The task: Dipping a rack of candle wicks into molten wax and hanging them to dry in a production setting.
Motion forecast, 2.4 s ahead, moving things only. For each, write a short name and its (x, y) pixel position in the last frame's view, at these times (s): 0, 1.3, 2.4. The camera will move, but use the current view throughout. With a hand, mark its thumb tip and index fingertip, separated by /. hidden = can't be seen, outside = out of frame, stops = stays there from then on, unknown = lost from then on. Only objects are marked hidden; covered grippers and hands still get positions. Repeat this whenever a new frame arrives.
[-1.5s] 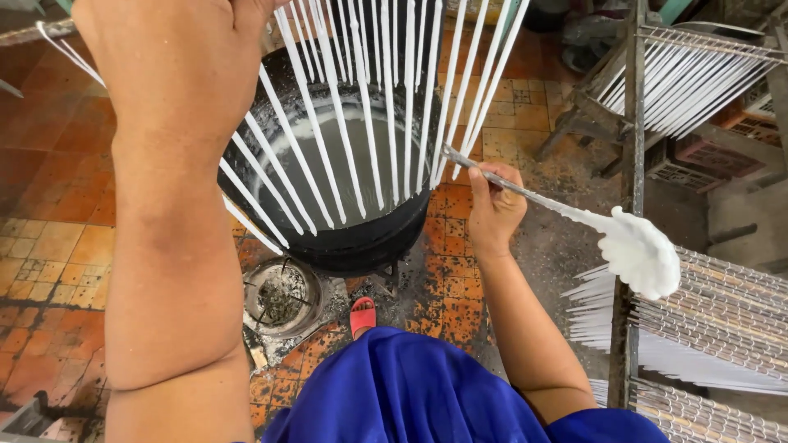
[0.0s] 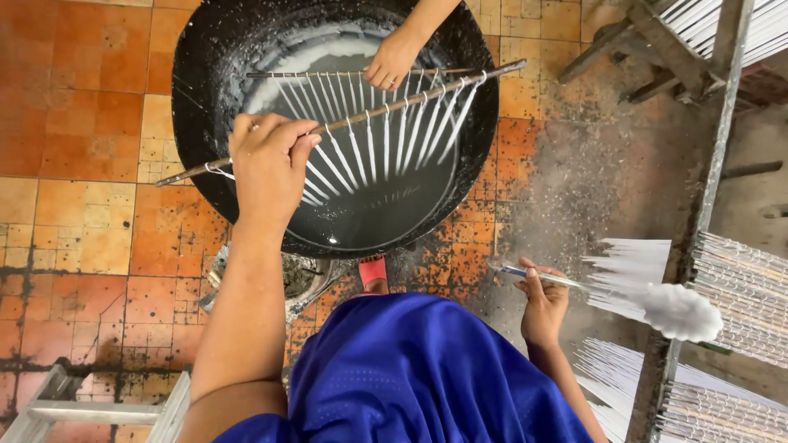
wooden rod with hanging white candles: (357, 138) (356, 114) (355, 97)
wax-coated metal ladle: (616, 295) (558, 246) (582, 232)
left hand: (317, 129)/(315, 125) (333, 99)/(335, 98) (337, 87)/(339, 86)

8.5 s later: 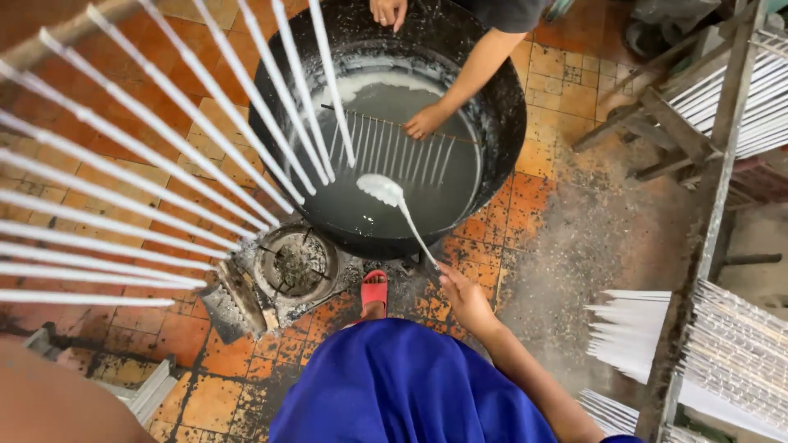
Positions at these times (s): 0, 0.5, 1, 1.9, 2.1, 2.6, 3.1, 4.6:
wooden rod with hanging white candles: hidden hidden hidden (411, 148) (411, 144) (406, 146) (406, 150) (438, 96)
wax-coated metal ladle: (404, 212) (542, 255) (614, 294) (603, 259) (601, 257) (585, 256) (584, 267) (596, 281)
right hand: (446, 280)/(436, 266) (522, 322)/(520, 303) (572, 337)/(568, 336) (552, 299)/(554, 304) (549, 294)/(550, 299) (535, 292)/(537, 295) (533, 306)/(536, 308) (554, 341)/(557, 343)

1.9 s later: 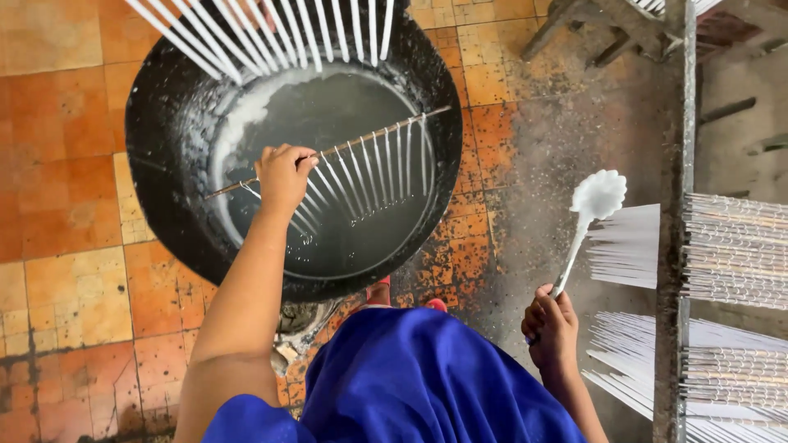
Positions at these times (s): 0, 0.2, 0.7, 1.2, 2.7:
wooden rod with hanging white candles: (341, 169) (342, 153) (340, 150) (341, 155) (323, 185)
wax-coated metal ladle: (580, 234) (577, 229) (561, 228) (563, 239) (578, 264)
left hand: (313, 157)/(315, 157) (318, 143)/(319, 142) (321, 151)/(319, 149) (321, 155)/(322, 154) (231, 114)/(215, 159)
right hand: (539, 293)/(542, 297) (535, 287)/(537, 291) (520, 285)/(524, 287) (523, 299)/(526, 300) (553, 336)/(556, 336)

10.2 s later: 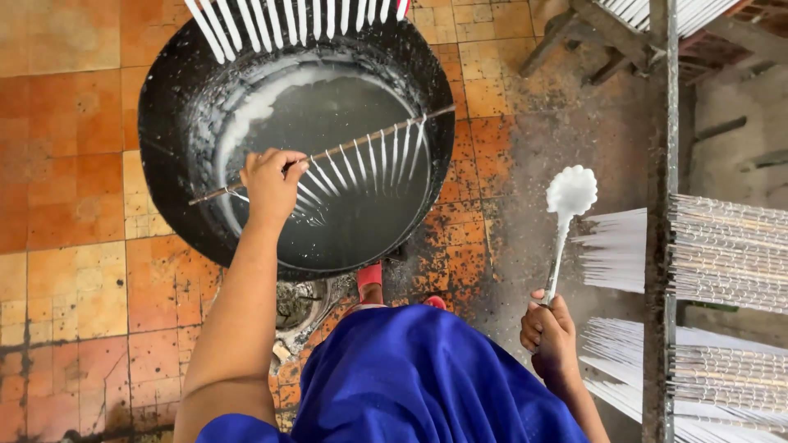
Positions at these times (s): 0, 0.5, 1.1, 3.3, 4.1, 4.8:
wooden rod with hanging white candles: (339, 166) (338, 150) (338, 141) (220, 70) (160, 22) (140, 30)
wax-coated metal ladle: (561, 234) (540, 223) (529, 223) (428, 129) (381, 119) (372, 176)
left hand: (304, 161)/(305, 160) (317, 144)/(317, 144) (320, 138)/(322, 140) outside/(19, 46) (41, 4)/(58, 8) (10, 5)/(35, 8)
right hand: (533, 307)/(536, 297) (502, 295)/(508, 290) (494, 298)/(497, 292) (480, 145)/(467, 150) (407, 130)/(396, 124) (406, 171)/(396, 178)

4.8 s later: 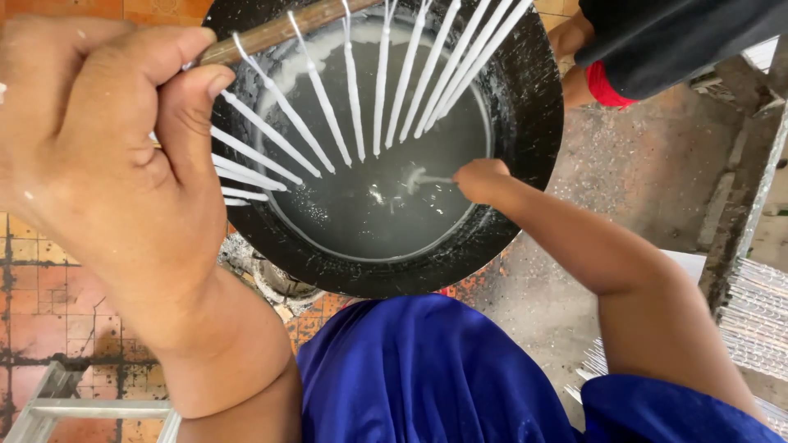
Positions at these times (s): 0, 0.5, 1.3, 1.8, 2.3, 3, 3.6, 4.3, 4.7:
wooden rod with hanging white candles: (345, 92) (321, 87) (279, 97) (320, 88) (375, 142) (405, 171) (391, 134) (429, 114) (459, 106)
wax-coated metal ladle: (433, 180) (425, 149) (349, 193) (362, 180) (456, 258) (473, 263) (477, 231) (509, 258) (514, 266)
left hand: (201, 64)/(196, 33) (192, 87)/(186, 47) (226, 80)/(230, 47) (228, 6)/(205, 58) unknown
right hand: (473, 185)/(457, 186) (464, 159)/(457, 155) (382, 196)/(376, 193) (411, 201)/(402, 191) (514, 317)/(505, 300) (535, 328)/(521, 306) (528, 309)/(521, 285) (555, 335)/(551, 308) (566, 341)/(564, 313)

